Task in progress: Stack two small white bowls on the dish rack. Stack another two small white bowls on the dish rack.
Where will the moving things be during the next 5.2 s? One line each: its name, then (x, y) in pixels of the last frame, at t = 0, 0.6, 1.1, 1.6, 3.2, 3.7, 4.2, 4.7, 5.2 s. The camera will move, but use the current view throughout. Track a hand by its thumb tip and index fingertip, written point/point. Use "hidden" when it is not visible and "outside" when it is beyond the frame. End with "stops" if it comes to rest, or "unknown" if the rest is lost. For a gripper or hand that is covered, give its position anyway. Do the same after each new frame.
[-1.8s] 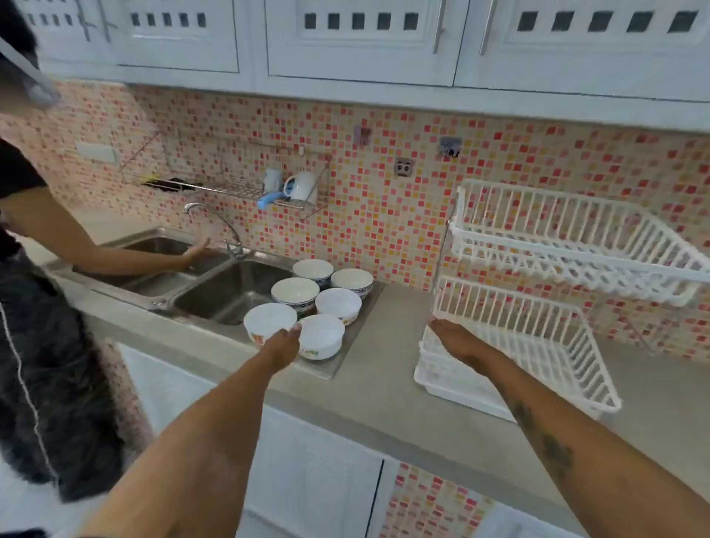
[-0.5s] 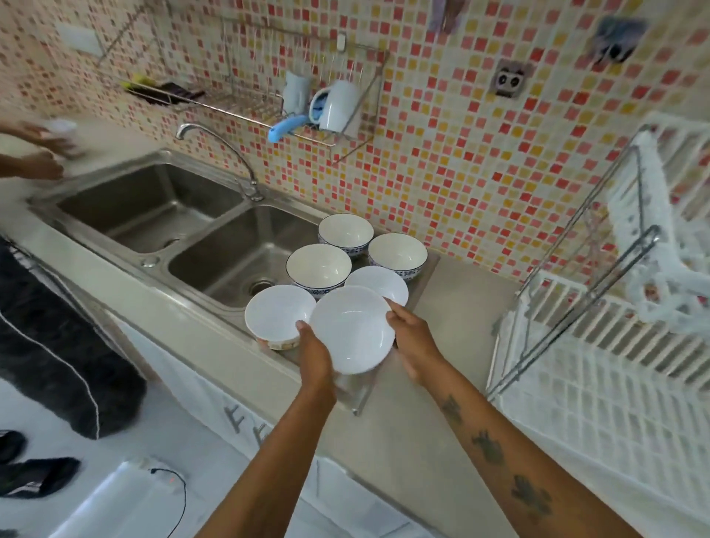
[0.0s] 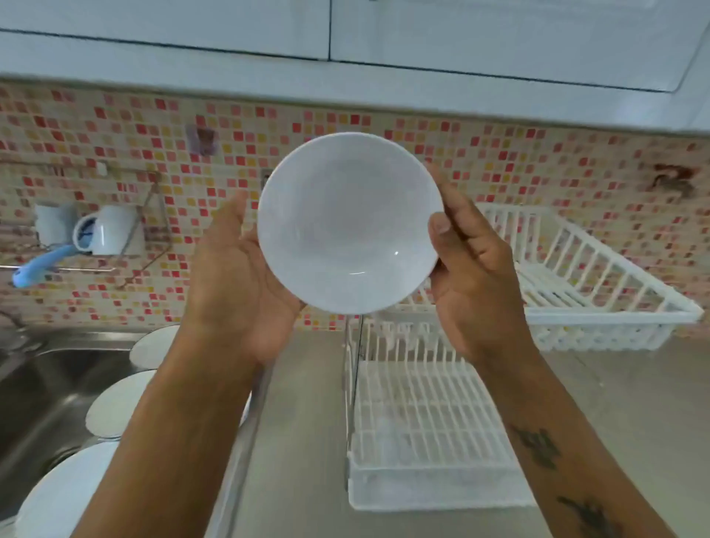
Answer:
small white bowl with cartoon print: (338, 363) (577, 208) (568, 282) (565, 284) hidden hidden (553, 295) stops
small white bowl with cartoon print: (64, 494) (64, 494) (64, 494) (64, 494) (84, 487) (134, 281) (473, 163) (577, 222) (565, 267)

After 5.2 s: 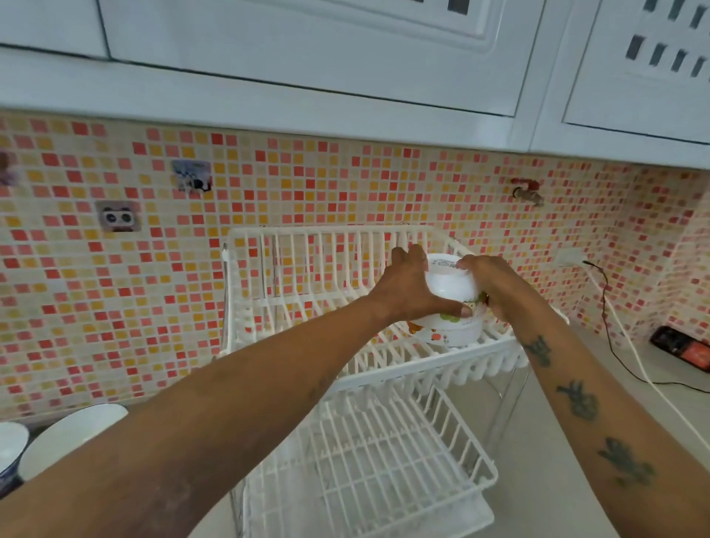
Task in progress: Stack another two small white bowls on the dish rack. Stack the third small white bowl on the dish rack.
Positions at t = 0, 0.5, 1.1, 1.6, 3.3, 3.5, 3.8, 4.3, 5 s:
small white bowl with cartoon print: (449, 286) (452, 291) hidden hidden (459, 313) stops
small white bowl with orange bear print: outside outside outside outside (274, 234) (403, 207) (444, 230) (449, 266) (448, 285)
left hand: (465, 310)/(426, 262) (457, 325)/(424, 267) outside outside unknown
right hand: (455, 263)/(456, 265) (461, 255)/(457, 260) (28, 192)/outside outside/(18, 468) (348, 267)/(329, 161) (443, 230)/(444, 142) (523, 192)/(464, 205) (459, 224)/(440, 238) (451, 256)/(446, 260)

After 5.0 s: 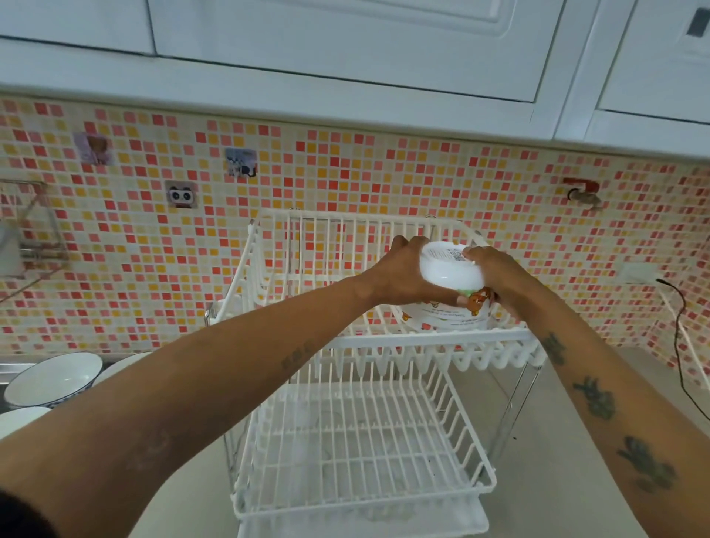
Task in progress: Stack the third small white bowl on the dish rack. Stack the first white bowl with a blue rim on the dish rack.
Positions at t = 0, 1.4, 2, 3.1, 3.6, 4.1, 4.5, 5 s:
small white bowl with orange bear print: (455, 276) hidden hidden hidden (440, 274) stops
blue-rimmed bowl with geometric band: outside outside outside (9, 362) outside (212, 154) (305, 243) (315, 287)
left hand: (459, 302)/(436, 247) outside outside outside unknown
right hand: (464, 248)/(460, 253) outside outside/(27, 427) (81, 370)/(92, 325) (148, 230)/(105, 115) (370, 111)/(309, 124) (325, 203)/(329, 250) (326, 237)/(344, 275)

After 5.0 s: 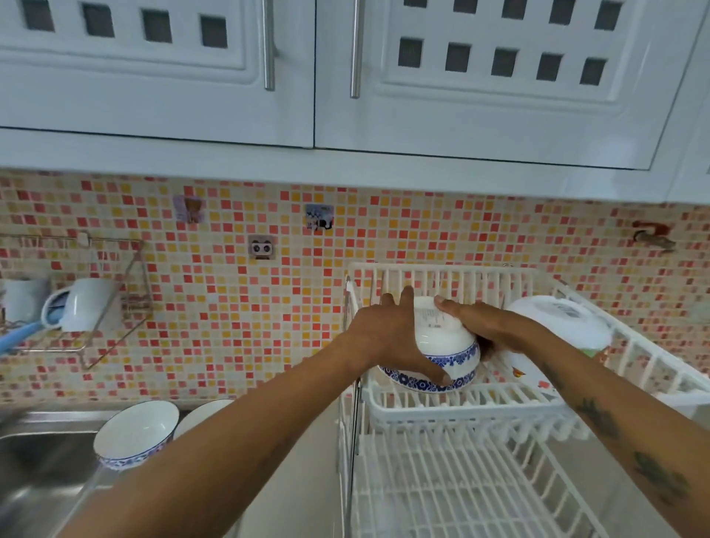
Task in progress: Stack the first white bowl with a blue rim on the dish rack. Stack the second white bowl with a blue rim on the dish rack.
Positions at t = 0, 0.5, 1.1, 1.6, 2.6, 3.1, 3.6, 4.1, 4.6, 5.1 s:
blue-rimmed bowl with geometric band: (433, 348) (435, 358) hidden hidden hidden (430, 375) stops
blue-rimmed bowl with floral pattern: (202, 416) (202, 416) (202, 416) (202, 416) (204, 437) (174, 324) (375, 279) (452, 312) (448, 338) (445, 334)
left hand: (448, 380)/(413, 286) (451, 390)/(422, 284) (238, 359)/(225, 355) (117, 436)/(128, 453) (191, 446)/(183, 433) unknown
right hand: (431, 295)/(441, 330) (436, 306)/(465, 332) (178, 255)/(214, 278) (174, 382)/(199, 388) (214, 429)/(236, 410) (254, 330)/(227, 254) (467, 238)/(429, 214) (456, 273)/(449, 290) (445, 302)/(439, 291) (452, 300)/(445, 291)

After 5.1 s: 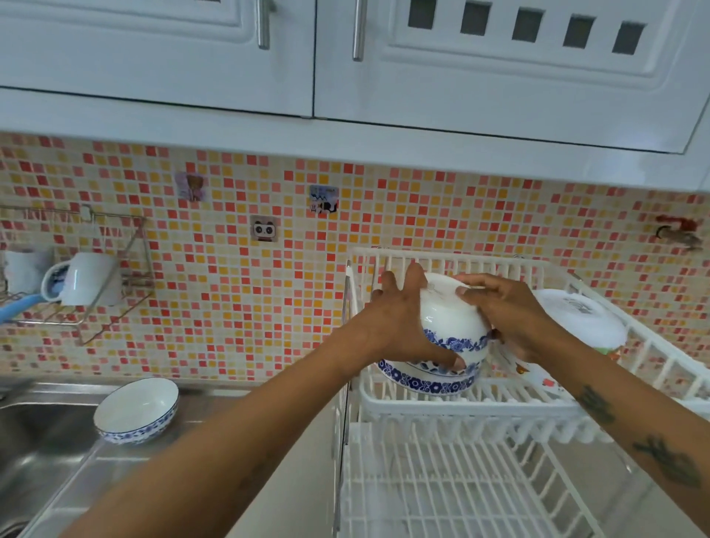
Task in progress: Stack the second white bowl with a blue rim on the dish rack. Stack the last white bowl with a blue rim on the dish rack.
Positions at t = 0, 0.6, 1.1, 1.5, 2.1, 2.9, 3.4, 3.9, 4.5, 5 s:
blue-rimmed bowl with floral pattern: (446, 324) (447, 327) hidden hidden hidden hidden (443, 340) stops
blue-rimmed bowl with floral pattern: (136, 410) (136, 410) (136, 410) (136, 410) (133, 407) (144, 422) (204, 351) (411, 255) (469, 270) (449, 292)
left hand: (456, 367)/(424, 278) (456, 359)/(420, 269) (227, 363)/(218, 337) (94, 407)/(89, 420) (91, 404)/(81, 414) (115, 403)/(134, 402) (122, 284)/(222, 287) (348, 218)/(390, 218) (499, 310)/(431, 232) (475, 330)/(417, 260)
right hand: (456, 289)/(450, 279) (451, 289)/(446, 279) (138, 275)/(128, 259) (136, 394)/(138, 396) (143, 418)/(174, 418) (156, 440)/(182, 404) (269, 300)/(232, 250) (532, 174)/(451, 191) (495, 220)/(459, 243) (462, 251)/(448, 277)

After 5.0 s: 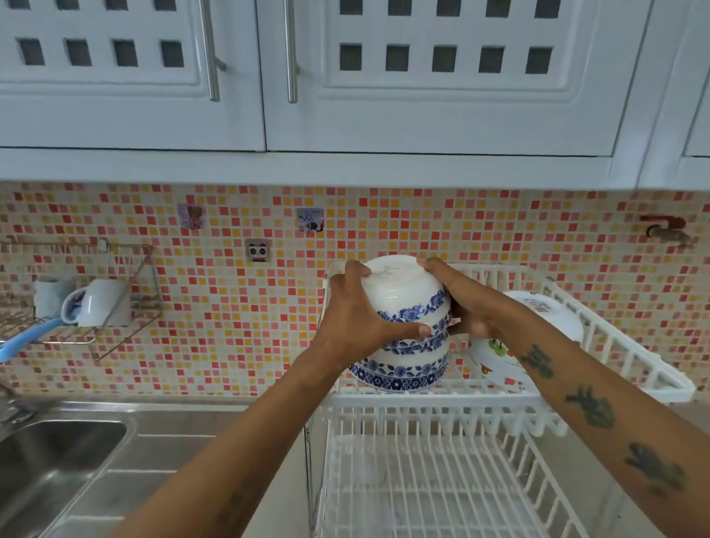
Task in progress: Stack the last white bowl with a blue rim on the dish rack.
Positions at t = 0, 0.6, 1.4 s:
blue-rimmed bowl with floral pattern: (404, 297) (405, 314) (394, 317)
left hand: (426, 331)/(374, 269) (422, 350)/(379, 282) (379, 458)/(358, 373)
right hand: (416, 259)/(409, 284) (422, 278)/(420, 315) (408, 405)/(431, 366)

